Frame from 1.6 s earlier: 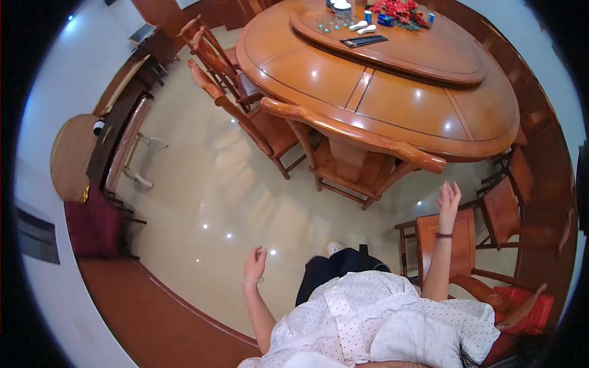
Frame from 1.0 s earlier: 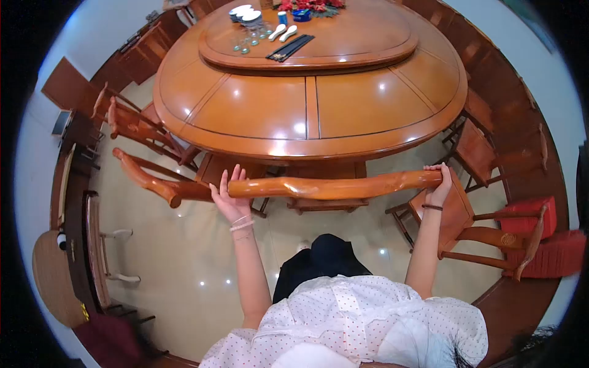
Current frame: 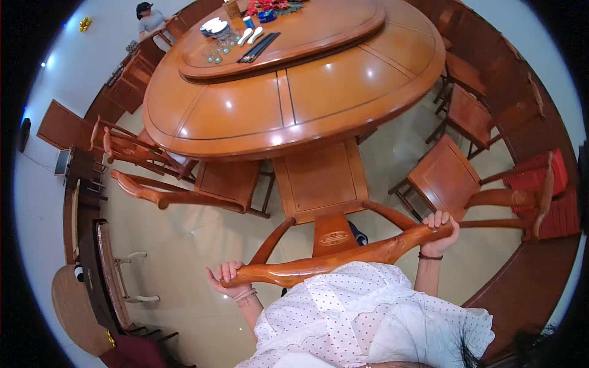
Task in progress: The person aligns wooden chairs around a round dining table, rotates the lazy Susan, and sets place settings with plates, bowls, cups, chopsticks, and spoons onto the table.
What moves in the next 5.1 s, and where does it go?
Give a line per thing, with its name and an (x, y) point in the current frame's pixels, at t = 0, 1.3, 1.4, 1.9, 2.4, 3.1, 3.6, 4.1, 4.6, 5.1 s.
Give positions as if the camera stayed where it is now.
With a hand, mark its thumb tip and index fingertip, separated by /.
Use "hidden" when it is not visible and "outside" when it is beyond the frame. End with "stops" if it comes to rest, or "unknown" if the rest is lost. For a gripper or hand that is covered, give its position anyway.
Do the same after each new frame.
wooden chair: (327, 207) (355, 269) (357, 266) (355, 258) (357, 251) stops
wooden chair: (214, 187) (214, 187) (214, 187) (214, 187) (214, 187) (214, 187) (206, 185) (206, 195) (201, 216) (203, 252)
left hand: (206, 269)/(221, 279) (256, 355)/(265, 364) (260, 352)/(269, 362) (255, 342)/(266, 355) (206, 350)/(210, 351) (82, 335)/(89, 338) (93, 188)/(96, 184) (110, 173)/(114, 173) (105, 220)/(107, 223) (111, 257)/(112, 260)
right hand: (453, 217)/(445, 225) (475, 312)/(470, 315) (480, 304)/(475, 306) (482, 295)/(476, 299) (454, 353)/(462, 340) (218, 335)/(224, 329) (156, 183)/(159, 182) (160, 195)/(159, 203) (155, 275)/(156, 280) (168, 327)/(167, 332)

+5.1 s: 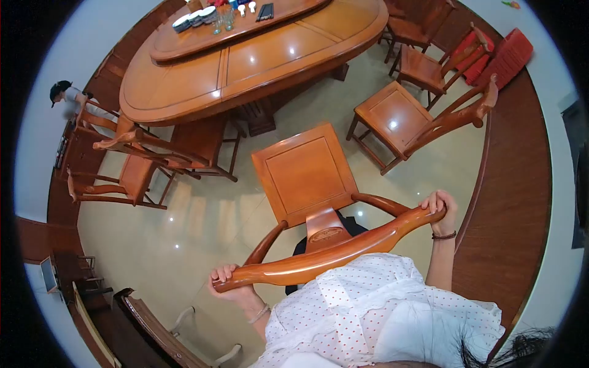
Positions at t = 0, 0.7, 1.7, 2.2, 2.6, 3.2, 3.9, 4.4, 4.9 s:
wooden chair: (186, 147) (186, 147) (186, 147) (186, 147) (186, 147) (173, 154) (169, 174) (167, 210) (170, 226)
left hand: (208, 277)/(215, 279) (207, 280)/(214, 283) (203, 265)/(212, 271) (194, 279)/(195, 281) (155, 275)/(157, 277) (93, 167)/(101, 166) (88, 179)/(91, 183) (88, 226)/(90, 230) (91, 235)/(93, 239)
right hand: (442, 191)/(442, 208) (438, 198)/(438, 214) (444, 191)/(437, 207) (322, 253)/(320, 251) (197, 242)/(198, 245) (135, 138)/(135, 136) (126, 186)/(124, 194) (133, 255)/(134, 262) (143, 266)/(142, 273)

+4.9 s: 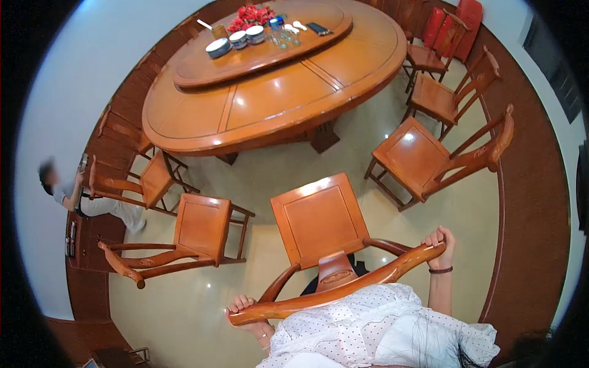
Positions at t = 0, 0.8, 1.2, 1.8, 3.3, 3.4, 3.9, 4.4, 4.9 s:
wooden chair: (327, 244) (330, 242) (346, 218) stops
left hand: (225, 308)/(237, 313) (255, 307)/(259, 300) (411, 270)/(409, 270) (477, 206)/(467, 204) (500, 74)/(498, 75) (498, 68)/(496, 70) (481, 35)/(481, 36) (454, 14)/(455, 17) (422, 29)/(424, 32)
right hand: (443, 226)/(442, 240) (444, 232)/(437, 243) (478, 254)/(474, 251) (519, 200)/(517, 199) (511, 83)/(509, 83) (510, 83)/(508, 83) (487, 49)/(484, 49) (477, 36)/(475, 39) (446, 24)/(444, 27)

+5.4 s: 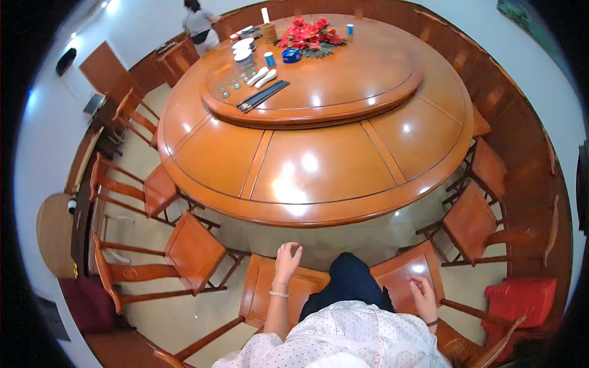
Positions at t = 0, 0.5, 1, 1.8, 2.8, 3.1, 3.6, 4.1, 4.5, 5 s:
round wooden lazy Susan: (310, 70) (310, 70) (309, 73) (303, 76) (276, 68) (279, 63) (295, 50) (315, 35) stops
left hand: (303, 249)/(299, 247) (311, 204)/(294, 204) (303, 202)/(290, 204) (282, 194)/(270, 195) (237, 189)/(228, 191) (218, 182)/(208, 182) (311, 82)/(305, 77) (313, 64)/(311, 66) (316, 69)/(317, 72) (315, 67)/(315, 71)
right hand: (412, 285)/(411, 277) (402, 198)/(405, 188) (359, 94)/(366, 87) (374, 83)/(374, 78) (325, 80)/(329, 76) (330, 72)/(332, 69) unknown

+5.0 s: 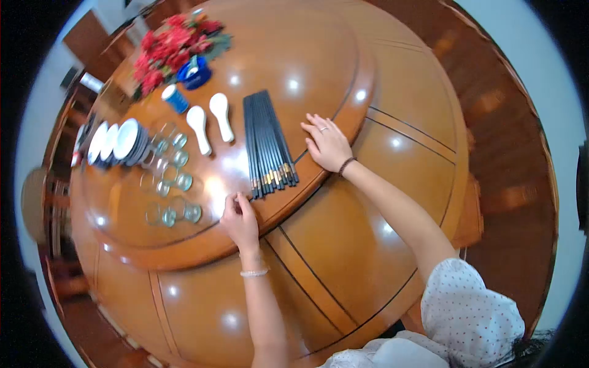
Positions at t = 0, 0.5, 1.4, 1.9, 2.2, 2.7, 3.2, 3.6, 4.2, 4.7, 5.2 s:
round wooden lazy Susan: (225, 124) (225, 124) (198, 141) (164, 149) (115, 195) (130, 176) (175, 135) stops
blue and white floral plate: (98, 143) (98, 143) (98, 143) (98, 143) (98, 143) (98, 143) (89, 172) (89, 172) (80, 237) (257, 320) (285, 295)
left hand: (240, 194)/(242, 195) (232, 200)/(234, 200) (249, 206)/(252, 206) (175, 333)/(176, 330) (121, 302)/(116, 295) (81, 191)/(86, 194) (90, 182)/(92, 184) (87, 184)/(90, 183) (87, 255)/(85, 246) (245, 338)/(234, 323) (277, 318)/(260, 308)
right hand: (309, 139)/(306, 124) (293, 138)/(299, 124) (282, 139)/(290, 123) (318, 97)/(321, 91) (201, 244)/(194, 240) (159, 238)/(155, 225) (161, 233)/(157, 220) (158, 234)/(158, 220) (164, 234)/(164, 223) (183, 254)/(186, 249) (327, 257)/(330, 265)

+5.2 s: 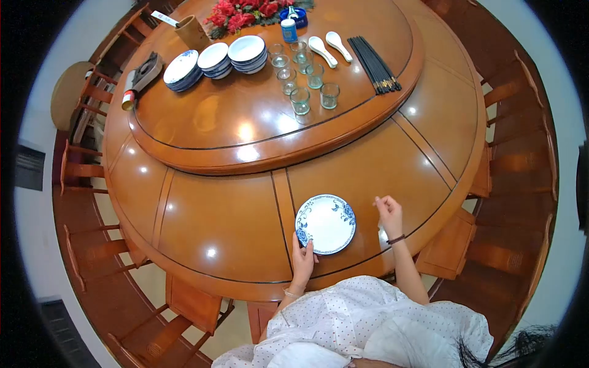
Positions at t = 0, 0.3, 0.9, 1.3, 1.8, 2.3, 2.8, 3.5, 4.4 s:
white bowl with blue rim: (246, 49) (246, 49) (246, 47) (243, 47) (308, 211) (323, 225) (332, 219) stops
small clear glass cup: (329, 96) (329, 96) (331, 96) (333, 97) (362, 156) (332, 224) (325, 224) (336, 215) (336, 215)
left hand: (312, 241)/(298, 229) (290, 229)/(275, 220) (236, 51)/(232, 59) (231, 55)/(231, 56) (292, 217)/(286, 207) (311, 231)/(304, 222) (297, 240)/(287, 235) (285, 216)/(287, 208) (478, 287)/(454, 292)
right hand: (377, 197)/(376, 206) (346, 182)/(347, 184) (322, 100)/(344, 83) (323, 101)/(338, 89) (360, 153)/(363, 142) (332, 237)/(339, 216) (326, 237)/(324, 216) (350, 150)/(351, 122) (351, 122)/(349, 109)

